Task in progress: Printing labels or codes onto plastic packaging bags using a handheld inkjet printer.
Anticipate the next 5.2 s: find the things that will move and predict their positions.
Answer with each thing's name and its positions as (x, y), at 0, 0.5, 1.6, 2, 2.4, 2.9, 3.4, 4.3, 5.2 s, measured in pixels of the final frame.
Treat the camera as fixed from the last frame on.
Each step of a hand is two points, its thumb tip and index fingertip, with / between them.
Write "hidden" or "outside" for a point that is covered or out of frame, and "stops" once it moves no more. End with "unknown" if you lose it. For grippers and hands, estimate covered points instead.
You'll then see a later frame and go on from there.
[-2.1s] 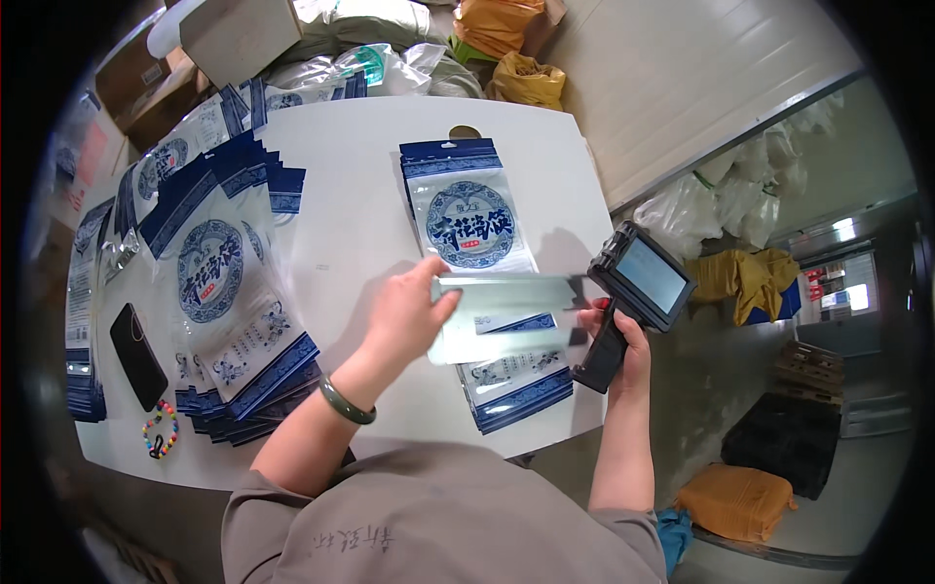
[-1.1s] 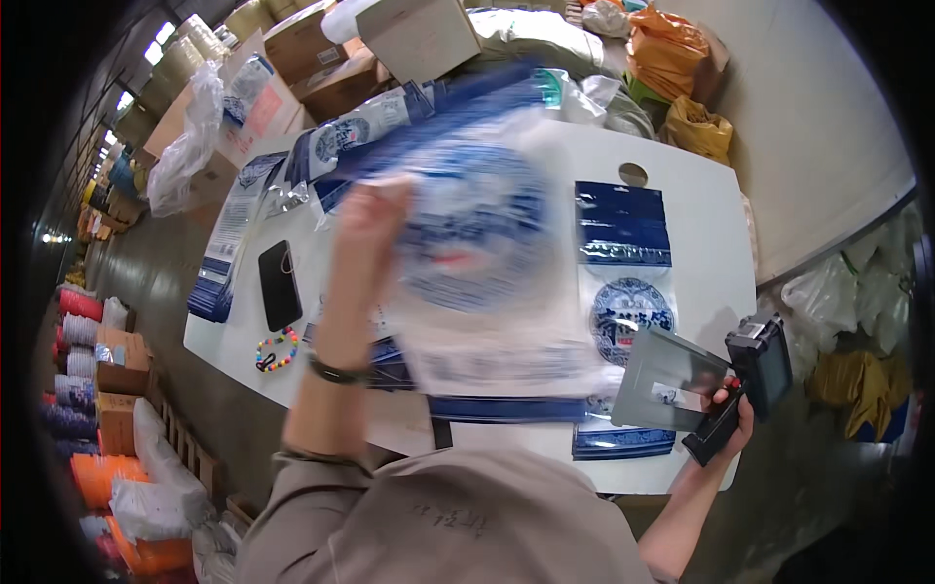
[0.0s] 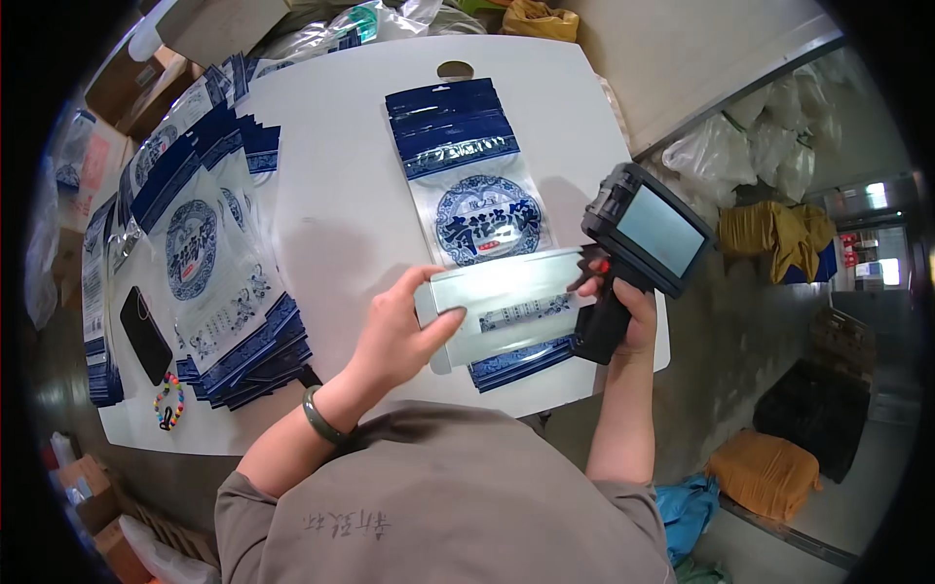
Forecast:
black handheld inkjet printer: (637, 251) (651, 269) (648, 266) (637, 258) (638, 250) (593, 290) (556, 298) (651, 273) (670, 289)
slotted metal guide plate: (505, 305) (501, 277) (496, 278) (492, 279) (497, 276) (483, 280) (478, 281) (500, 275) (578, 314)
left hand: (453, 309)/(449, 283) (433, 288)/(420, 260) (440, 367)/(456, 304) (438, 357)/(458, 303) (437, 348)/(468, 307) (437, 340)/(471, 315) (444, 342)/(475, 317) (437, 337)/(469, 313) (450, 218)/(404, 207)
right hand: (624, 286)/(605, 257) (626, 296)/(616, 268) (627, 294)/(614, 268) (615, 291)/(608, 260) (614, 287)/(608, 255) (574, 340)/(574, 319) (540, 357)/(545, 333) (626, 314)/(627, 314) (664, 308)/(648, 288)

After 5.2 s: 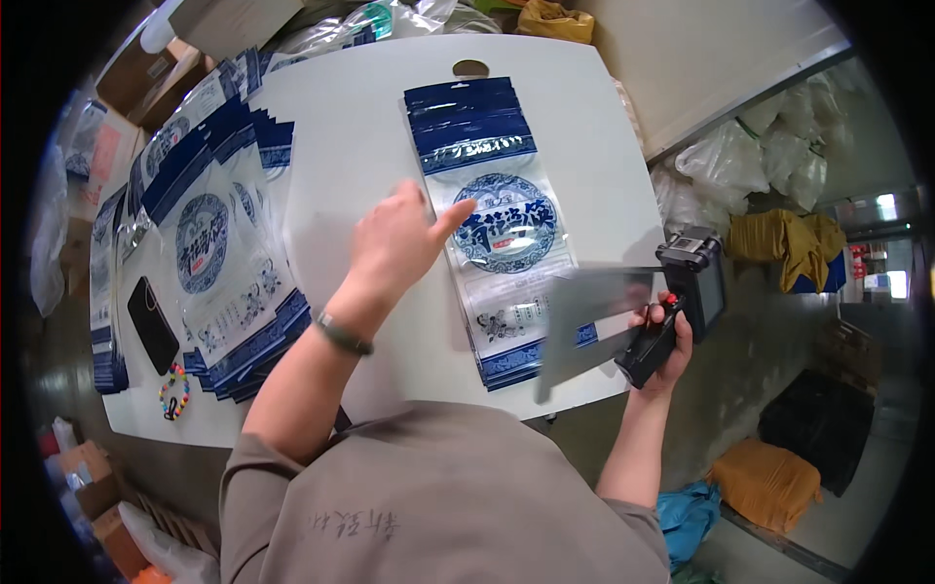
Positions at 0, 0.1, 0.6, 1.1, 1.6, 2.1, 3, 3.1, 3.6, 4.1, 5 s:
black handheld inkjet printer: (684, 296) (688, 297) (681, 291) (683, 288) (681, 288) (677, 287) (671, 286) (673, 286) (672, 287) (661, 311) (601, 328)
slotted metal guide plate: (592, 318) (630, 318) (618, 333) (626, 336) (627, 335) (617, 332) (533, 320) (517, 311) (517, 312) (519, 314) (507, 319)
blue and white packaging bag: (507, 248) (512, 248) (493, 244) (206, 282) (211, 276) stops
blue and white packaging bag: hidden hidden (502, 228) (502, 228) (502, 228) (501, 254) (513, 263) stops
left hand: (468, 218)/(421, 205) (467, 206)/(425, 207) (423, 213)/(413, 213) (146, 272)/(150, 270) (451, 355)/(454, 301) (507, 386)/(511, 359) (486, 321)/(486, 285) (461, 319)/(457, 288) (460, 324)/(430, 292) (461, 318)/(438, 292) (465, 309)/(451, 293)
right hand: (677, 315)/(662, 295) (687, 316)/(675, 294) (684, 312)/(670, 290) (687, 313)/(672, 291) (686, 312)/(669, 291) (684, 307)/(663, 285) (665, 302)/(646, 282) (669, 300)/(650, 280) (672, 301)/(649, 280) (629, 355)/(627, 327) (585, 378)/(596, 360)

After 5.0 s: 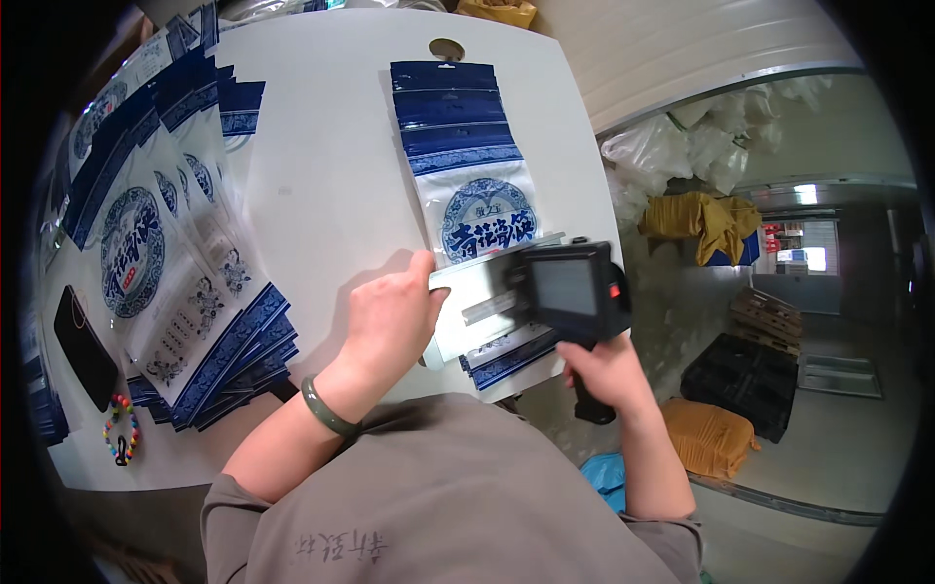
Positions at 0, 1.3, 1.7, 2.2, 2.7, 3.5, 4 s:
black handheld inkjet printer: (570, 302) (615, 306) (617, 308) (618, 309) (626, 308) (618, 304) (618, 303)
slotted metal guide plate: (485, 299) (499, 371) (507, 373) (511, 371) (478, 282) (474, 268) (477, 264)
blue and white packaging bag: (492, 244) (469, 252) (241, 209) (155, 249) stops
left hand: (440, 292)/(425, 276) (414, 188)/(385, 189) (116, 181)/(111, 179) (145, 207)/(131, 190) (418, 286)/(411, 265) (407, 258)/(385, 238) (410, 257)/(385, 243)
right hand: (560, 350)/(565, 333) (609, 339)/(585, 320) (612, 340)/(588, 324) (614, 339)/(587, 323) (620, 335)/(598, 318) (617, 329)/(593, 317) (617, 328)/(594, 315)

